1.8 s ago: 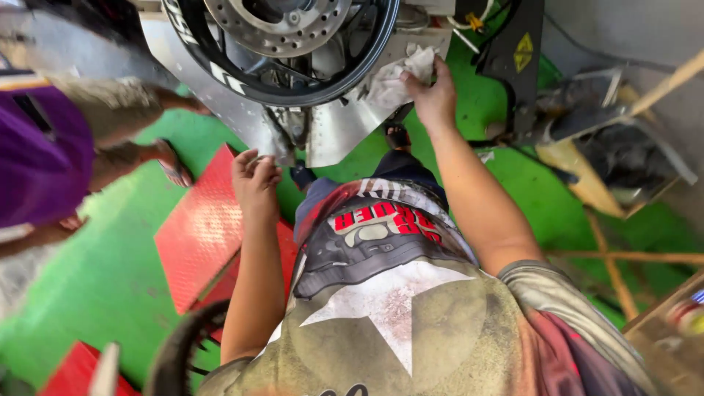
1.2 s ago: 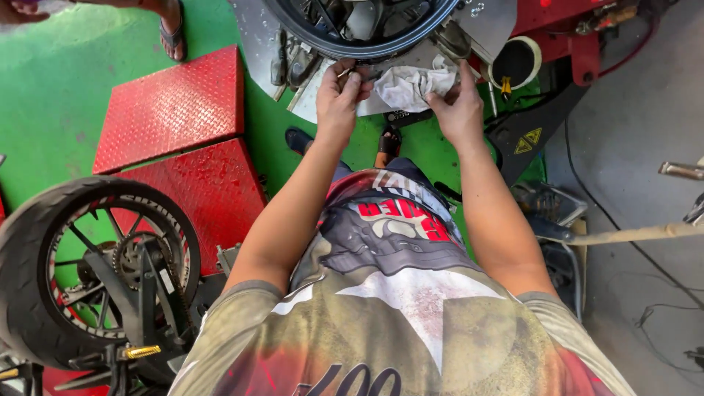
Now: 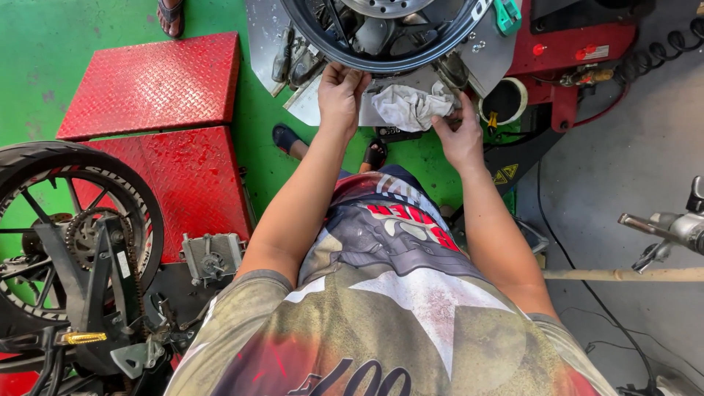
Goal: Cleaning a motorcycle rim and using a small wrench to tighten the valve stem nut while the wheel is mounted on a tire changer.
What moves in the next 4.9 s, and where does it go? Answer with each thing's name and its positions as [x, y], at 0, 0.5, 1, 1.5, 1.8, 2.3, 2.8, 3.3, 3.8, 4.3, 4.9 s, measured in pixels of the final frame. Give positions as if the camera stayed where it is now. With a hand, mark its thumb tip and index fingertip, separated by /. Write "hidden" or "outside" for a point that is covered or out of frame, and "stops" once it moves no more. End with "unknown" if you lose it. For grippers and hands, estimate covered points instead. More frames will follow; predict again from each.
left hand: [356, 70]/[351, 66] [348, 69]/[327, 65] [358, 57]/[351, 49] [356, 47]/[346, 52] [343, 47]/[345, 53] [331, 45]/[342, 58] [331, 37]/[339, 56] [332, 39]/[340, 55] stops
right hand: [434, 117]/[464, 93] [437, 118]/[466, 95] [493, 82]/[504, 67] [490, 42]/[487, 32] [465, 39]/[469, 37] [449, 37]/[444, 44] [378, 44]/[365, 29] [365, 46]/[361, 40] [364, 46]/[368, 51] [364, 47]/[366, 64] [364, 43]/[354, 41]

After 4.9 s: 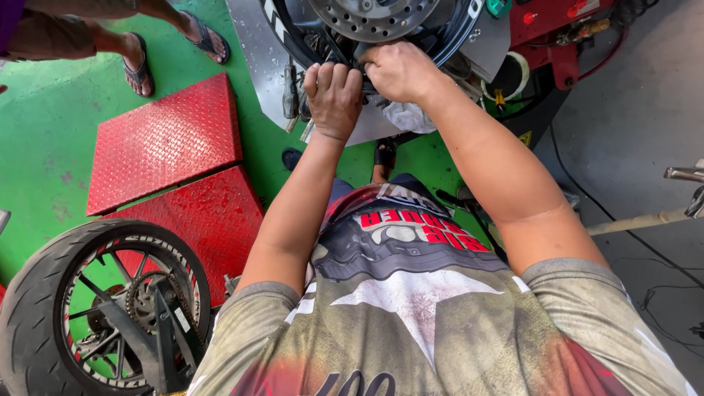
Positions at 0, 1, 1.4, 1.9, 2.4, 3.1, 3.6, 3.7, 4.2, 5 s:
right hand: [370, 65]/[358, 64] [376, 62]/[363, 61] [379, 74]/[357, 73] [380, 73]/[357, 68] [378, 73]/[359, 70] [489, 64]/[472, 41] [484, 58]/[487, 55] [486, 53]/[491, 54] [517, 50]/[519, 48] [389, 58]/[374, 62]

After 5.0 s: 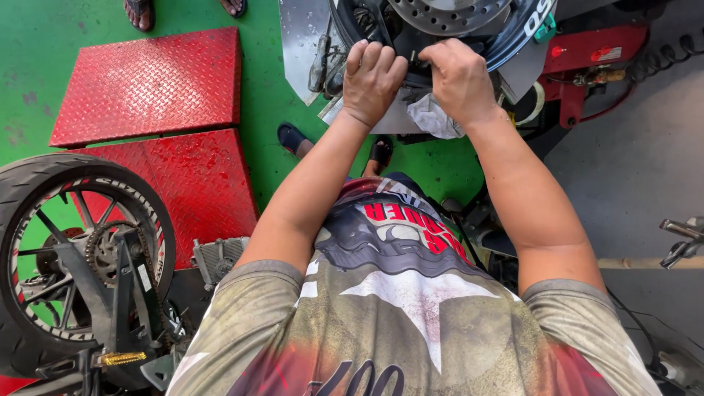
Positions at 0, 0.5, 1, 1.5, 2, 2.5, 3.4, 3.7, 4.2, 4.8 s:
left hand: [391, 56]/[394, 71] [387, 55]/[393, 70] [388, 55]/[394, 70] [388, 56]/[393, 71] [390, 57]/[394, 70] [392, 56]/[395, 75] [393, 67]/[408, 69] [398, 59]/[402, 61] [396, 60]/[395, 64] [404, 65]/[400, 64]
right hand: [438, 55]/[422, 55] [421, 60]/[408, 46] [413, 61]/[406, 49] [421, 62]/[408, 41] [421, 67]/[399, 61] [485, 95]/[472, 90] [535, 57]/[536, 53] [431, 51]/[419, 44] [426, 60]/[413, 37] [418, 57]/[401, 45]

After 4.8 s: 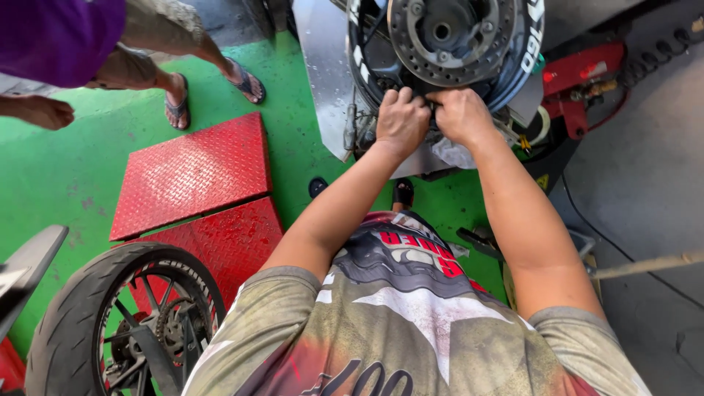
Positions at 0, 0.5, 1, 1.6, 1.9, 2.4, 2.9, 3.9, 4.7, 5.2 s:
right hand: [440, 105]/[423, 98] [438, 105]/[426, 103] [440, 106]/[428, 100] [437, 107]/[427, 101] [436, 107]/[425, 102] [442, 103]/[429, 97] [448, 105]/[432, 96] [450, 112]/[423, 93] stops

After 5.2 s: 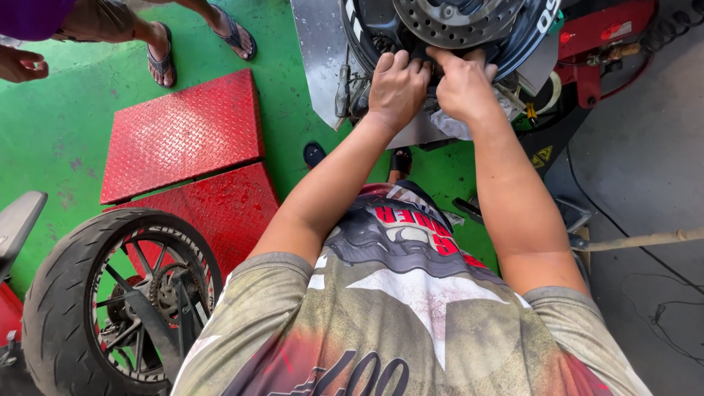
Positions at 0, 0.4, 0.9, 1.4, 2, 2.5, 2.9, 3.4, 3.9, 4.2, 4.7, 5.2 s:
right hand: [454, 78]/[427, 50] [459, 78]/[432, 53] [455, 81]/[428, 52] [457, 79]/[429, 47] [453, 77]/[432, 57] [438, 68]/[430, 71] [442, 67]/[430, 73] [445, 74]/[436, 68] [446, 72]/[437, 68] [451, 71]/[437, 64] [451, 69]/[444, 71] [449, 71]/[438, 63]

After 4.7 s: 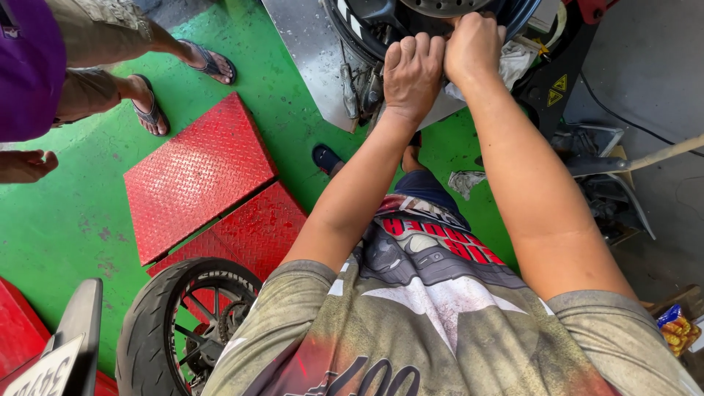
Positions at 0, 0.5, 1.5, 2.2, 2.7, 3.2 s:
white cleaning rag: [513, 63] [513, 63] [485, 102] outside outside outside
left hand: [435, 40]/[431, 58] [439, 38]/[432, 57] [422, 195]/[400, 191] outside outside outside
right hand: [455, 33]/[448, 37] [454, 36]/[439, 31] [500, 94]/[498, 87] outside outside outside

